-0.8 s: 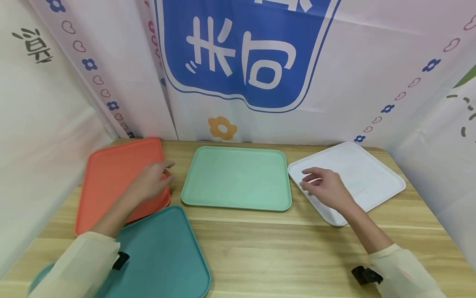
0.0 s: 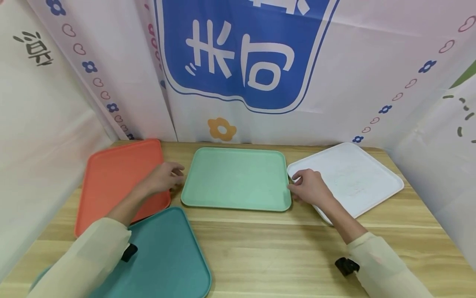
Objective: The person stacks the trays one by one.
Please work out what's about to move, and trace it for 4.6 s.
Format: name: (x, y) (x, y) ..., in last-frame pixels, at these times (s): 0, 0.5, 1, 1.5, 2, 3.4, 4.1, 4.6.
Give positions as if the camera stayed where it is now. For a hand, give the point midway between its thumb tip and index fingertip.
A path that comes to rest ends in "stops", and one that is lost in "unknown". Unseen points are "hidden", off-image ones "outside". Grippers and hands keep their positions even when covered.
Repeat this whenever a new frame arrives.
light green tray: (237, 178) (237, 178) (237, 178) (237, 180) (238, 182) (250, 188) (253, 193) (254, 198)
left hand: (179, 172) (179, 171) (184, 171) (184, 175) (183, 179) (193, 188) (196, 192) (196, 194)
right hand: (284, 181) (282, 180) (279, 182) (280, 184) (281, 185) (295, 191) (300, 195) (301, 196)

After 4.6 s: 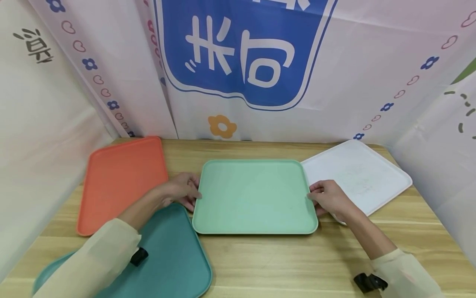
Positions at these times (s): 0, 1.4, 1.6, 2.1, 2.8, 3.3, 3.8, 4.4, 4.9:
light green tray: (254, 195) (261, 201) (262, 201) (260, 204) (252, 206) stops
left hand: (196, 192) (199, 199) (200, 200) (198, 202) (190, 204) (191, 203) (192, 200) (192, 197) (191, 196)
right hand: (301, 194) (307, 198) (309, 198) (307, 202) (299, 204) (299, 204) stops

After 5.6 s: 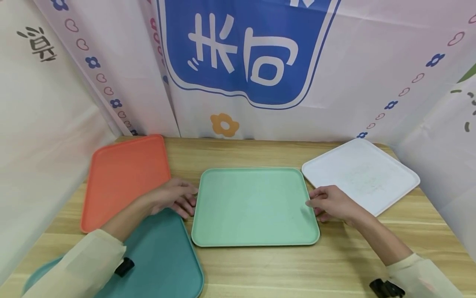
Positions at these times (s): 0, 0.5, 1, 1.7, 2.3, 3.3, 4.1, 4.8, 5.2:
left hand: (192, 194) (189, 193) (178, 192) (162, 193) (166, 193) (174, 188) stops
right hand: (300, 200) (300, 199) (300, 195) (246, 202) (210, 219) (188, 224) (179, 224) (184, 229) (180, 227)

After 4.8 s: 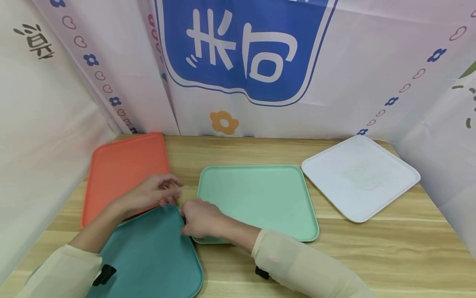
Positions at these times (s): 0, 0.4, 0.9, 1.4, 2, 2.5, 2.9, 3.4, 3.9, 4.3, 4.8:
dark teal tray: (134, 266) (134, 266) (134, 266) (132, 262) (131, 261) (133, 259) (142, 257) (149, 249) (160, 240) (176, 230) (199, 219)
left hand: (176, 188) (175, 189) (174, 188) (167, 185) (158, 189) (158, 187) (159, 185) (159, 183) (155, 179) (152, 175) (142, 170)
right hand: (183, 227) (180, 225) (180, 225) (180, 223) (181, 223) (183, 220) (192, 217) (194, 209) (208, 195) (224, 188) (247, 179)

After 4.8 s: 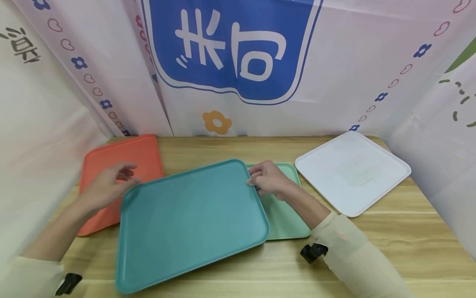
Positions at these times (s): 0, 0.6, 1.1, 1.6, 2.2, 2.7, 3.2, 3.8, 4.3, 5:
dark teal tray: (193, 220) (206, 207) (212, 204) (217, 203) (228, 197) (235, 194) (239, 194) (245, 199) stops
left hand: (134, 172) (142, 183) (149, 187) (154, 186) (165, 178) (174, 172) (179, 173) (184, 180) (187, 182) (188, 183)
right hand: (241, 178) (254, 173) (261, 172) (265, 174) (275, 175) (284, 177) (287, 183) (293, 188) stops

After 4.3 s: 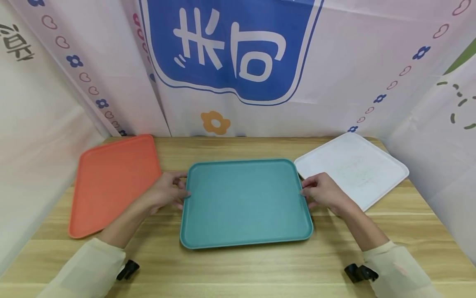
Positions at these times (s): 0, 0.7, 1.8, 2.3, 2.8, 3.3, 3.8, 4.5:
left hand: (185, 183) (186, 185) (187, 186) (186, 186) (187, 186) (187, 187) (187, 185) (168, 186)

